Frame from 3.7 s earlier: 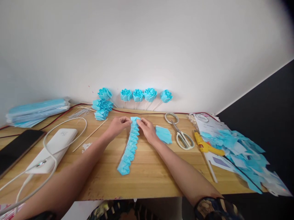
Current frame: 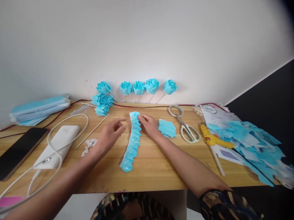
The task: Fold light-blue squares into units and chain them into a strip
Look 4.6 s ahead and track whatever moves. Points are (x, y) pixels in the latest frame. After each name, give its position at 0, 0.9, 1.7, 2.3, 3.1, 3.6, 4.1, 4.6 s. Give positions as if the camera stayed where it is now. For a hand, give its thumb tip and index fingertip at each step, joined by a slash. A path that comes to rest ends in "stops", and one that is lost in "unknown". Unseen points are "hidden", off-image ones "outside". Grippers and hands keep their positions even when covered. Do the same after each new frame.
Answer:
light-blue folded petal strip: (133, 142) (132, 147) (133, 150) (132, 145) (131, 139) (132, 138) (132, 137) (132, 132)
left hand: (127, 124)/(127, 120) (132, 121)/(130, 124) (133, 123)/(133, 126) (130, 117)/(128, 125) (129, 116)/(127, 122) (131, 119)/(129, 123) (128, 117)/(127, 122) (126, 113)/(126, 123)

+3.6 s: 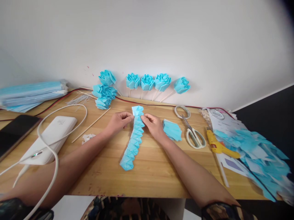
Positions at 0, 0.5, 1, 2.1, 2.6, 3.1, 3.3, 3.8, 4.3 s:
light-blue folded petal strip: (135, 139) (135, 137) (135, 132) (134, 128) (136, 126) (135, 126) (134, 122) (136, 122) (135, 120)
left hand: (135, 117)/(132, 121) (133, 114)/(131, 119) (131, 110)/(129, 121) (132, 112)/(128, 120) (136, 117)/(135, 118) (135, 116)/(135, 116) (133, 114)/(133, 113) (135, 117)/(137, 114) (133, 116)/(134, 113)
right hand: (142, 116)/(143, 122) (144, 114)/(141, 121) (141, 118)/(139, 121) (140, 119)/(139, 123) (141, 117)/(140, 122) (142, 116)/(141, 124) (139, 120)/(136, 118) (139, 119)/(136, 116) (142, 117)/(137, 113)

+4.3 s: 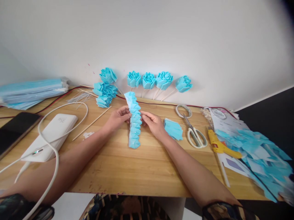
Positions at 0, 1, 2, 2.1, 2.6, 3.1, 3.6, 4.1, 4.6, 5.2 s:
light-blue folded petal strip: (136, 119) (137, 115) (137, 112) (137, 112) (136, 110) (138, 111) (135, 107) (138, 109) stops
right hand: (143, 116)/(138, 112) (142, 117)/(140, 110) (142, 117)/(143, 123) (142, 117)/(143, 123) (140, 119)/(139, 121) (141, 118)/(145, 123) (141, 117)/(137, 116) (142, 118)/(139, 117) (140, 119)/(138, 111) (139, 121)/(138, 114)

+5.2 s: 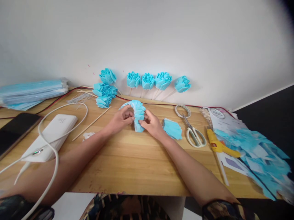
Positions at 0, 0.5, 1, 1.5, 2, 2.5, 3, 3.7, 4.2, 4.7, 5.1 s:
light-blue folded petal strip: (138, 108) (138, 108) (135, 105) (137, 106) (137, 107) (137, 107) (138, 107) (134, 104) (136, 105) (132, 102) (132, 102)
left hand: (137, 118)/(137, 108) (138, 120)/(137, 108) (135, 116)/(134, 103) (136, 117)/(136, 105) (137, 118)/(136, 106) (138, 118)/(136, 106) (137, 118)/(136, 107) (135, 114)/(133, 103) (138, 117)/(136, 107) (136, 115)/(133, 102) (136, 115)/(132, 102)
right hand: (138, 121)/(137, 114) (138, 121)/(138, 115) (143, 117)/(140, 107) (141, 119)/(140, 107) (139, 120)/(138, 108) (140, 118)/(138, 109) (139, 119)/(137, 111) (141, 118)/(139, 107) (141, 117)/(140, 107) (142, 116)/(139, 108) (138, 121)/(139, 105)

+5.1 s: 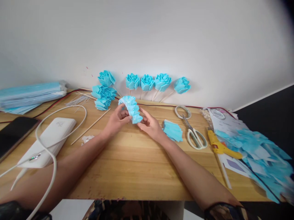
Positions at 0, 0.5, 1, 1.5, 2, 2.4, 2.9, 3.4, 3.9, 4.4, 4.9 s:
light-blue folded petal strip: (131, 104) (133, 106) (135, 108) (138, 106) (131, 114) (130, 117) (137, 132) (138, 140) (135, 146) (136, 147) (134, 152)
left hand: (135, 117)/(131, 105) (136, 119)/(134, 107) (135, 116)/(137, 108) (127, 108)/(133, 105) (122, 104)/(128, 103) (122, 105)/(129, 104) (131, 110)/(142, 116) (135, 115)/(140, 120) (136, 117)/(134, 122) (135, 115)/(134, 122) (137, 119)/(135, 123)
right hand: (138, 124)/(138, 107) (143, 116)/(138, 112) (144, 117)/(143, 121) (160, 112)/(159, 117) (147, 126)/(147, 129) (140, 132)/(146, 140) (153, 110)/(146, 108) (147, 114)/(147, 120) (144, 115)/(144, 125) (143, 117)/(148, 123) (143, 116)/(142, 121)

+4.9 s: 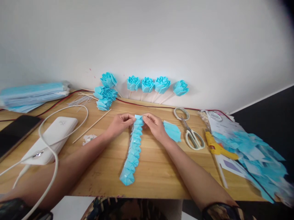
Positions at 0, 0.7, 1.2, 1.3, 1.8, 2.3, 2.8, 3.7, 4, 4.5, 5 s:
light-blue folded petal strip: (134, 150) (134, 150) (134, 147) (135, 143) (136, 135) (138, 133) (137, 133) (139, 135) (138, 134) (140, 131) (139, 130)
left hand: (138, 119)/(136, 123) (137, 117)/(133, 124) (137, 119)/(133, 125) (136, 117)/(132, 123) (132, 113)/(131, 118) (131, 113)/(131, 117) (131, 113)/(131, 118) (138, 120)/(137, 122) (136, 118)/(134, 122) (136, 116)/(136, 124) (138, 120)/(134, 124)

